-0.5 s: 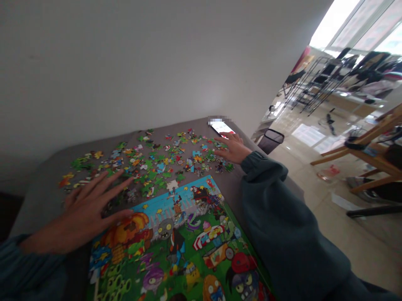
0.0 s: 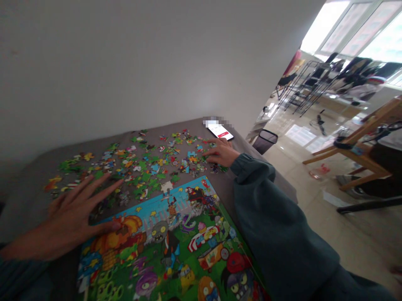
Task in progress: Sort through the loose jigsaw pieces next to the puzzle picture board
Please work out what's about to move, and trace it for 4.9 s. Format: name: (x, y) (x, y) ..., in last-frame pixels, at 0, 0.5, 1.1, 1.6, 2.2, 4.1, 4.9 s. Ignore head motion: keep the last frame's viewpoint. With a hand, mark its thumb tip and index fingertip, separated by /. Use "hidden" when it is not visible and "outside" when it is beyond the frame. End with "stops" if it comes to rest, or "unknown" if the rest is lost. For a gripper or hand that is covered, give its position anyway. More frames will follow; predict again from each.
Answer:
left hand: (120, 214)/(119, 183) (119, 213)/(119, 183) (117, 217)/(116, 184) (113, 216)/(114, 184) (117, 219)/(117, 186) (70, 196)/(69, 181) (86, 197)/(78, 179)
right hand: (207, 159)/(202, 154) (209, 166)/(206, 163) (212, 151)/(206, 149) (212, 151)/(206, 151) (211, 153)/(205, 153) (207, 157)/(199, 156) (206, 159)/(198, 159)

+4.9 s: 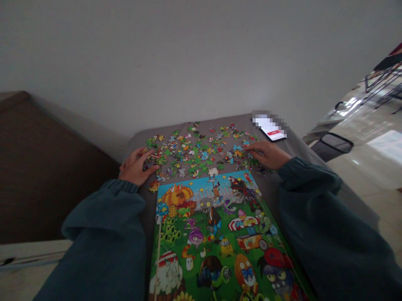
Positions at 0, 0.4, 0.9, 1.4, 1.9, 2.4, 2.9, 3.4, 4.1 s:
left hand: (158, 164)/(153, 151) (158, 160)/(154, 150) (153, 161)/(152, 153) (164, 177)/(170, 170) (179, 186)/(184, 183) (172, 184)/(180, 177) (173, 184)/(180, 177) (160, 178)/(166, 166) (154, 176)/(160, 166)
right hand: (251, 152)/(242, 152) (249, 153)/(241, 152) (248, 157)/(241, 157) (235, 174)/(227, 173) (234, 171)/(228, 173) (231, 170)/(223, 171) stops

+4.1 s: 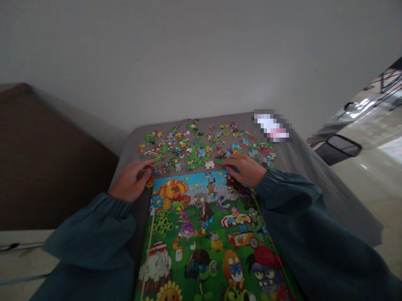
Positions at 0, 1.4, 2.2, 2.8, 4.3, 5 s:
left hand: (151, 170)/(157, 161) (153, 175)/(151, 163) (149, 170)/(150, 160) (172, 157)/(172, 147) (197, 178)/(193, 161) (196, 177)/(192, 160)
right hand: (226, 166)/(220, 166) (216, 176)/(211, 168) (222, 167)/(214, 164) stops

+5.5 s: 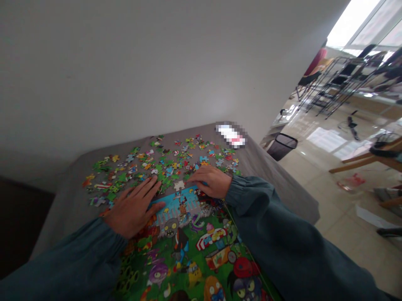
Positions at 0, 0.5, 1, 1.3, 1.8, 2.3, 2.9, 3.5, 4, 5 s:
left hand: (165, 201)/(160, 183) (163, 198)/(160, 183) (159, 195)/(158, 182) (158, 194)/(159, 182) (158, 195)/(158, 184) (158, 193)/(158, 184) (158, 194)/(159, 182) (160, 195)/(160, 181) (160, 195)/(160, 181) (123, 187)/(125, 178)
right hand: (194, 182)/(185, 185) (194, 182)/(186, 184) (224, 148)/(216, 148) (233, 143)/(226, 142) (238, 141)/(231, 140) (238, 142)/(231, 140) (231, 152)/(222, 146) (226, 155)/(216, 148) (230, 151)/(223, 146) (210, 167)/(202, 159)

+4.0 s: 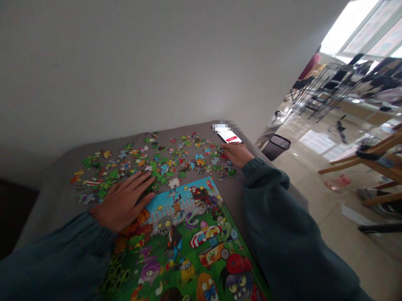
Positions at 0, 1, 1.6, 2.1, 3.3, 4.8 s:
left hand: (154, 193)/(154, 179) (115, 184)/(117, 175) (119, 187)/(122, 177) (121, 191)/(128, 179) (151, 200)/(147, 183) (117, 196)/(103, 203)
right hand: (226, 150)/(219, 145) (206, 165)/(198, 157) (198, 184)/(190, 181) (196, 185)/(188, 180) (195, 186)/(188, 183) (193, 190)/(190, 190)

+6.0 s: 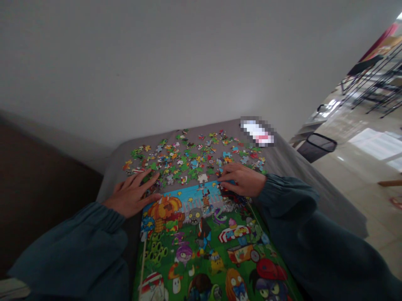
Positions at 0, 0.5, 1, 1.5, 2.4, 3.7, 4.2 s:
left hand: (161, 191)/(158, 175) (159, 178)/(159, 169) (169, 172)/(168, 160) (175, 177)/(176, 165) (171, 162)/(172, 156) (180, 154)/(177, 152) (183, 161)/(182, 157)
right hand: (221, 185)/(217, 185) (220, 184)/(217, 185) (219, 183)/(216, 183) (219, 183)/(216, 183) (219, 182)/(216, 183) (267, 144)/(261, 144) (266, 149)/(258, 149)

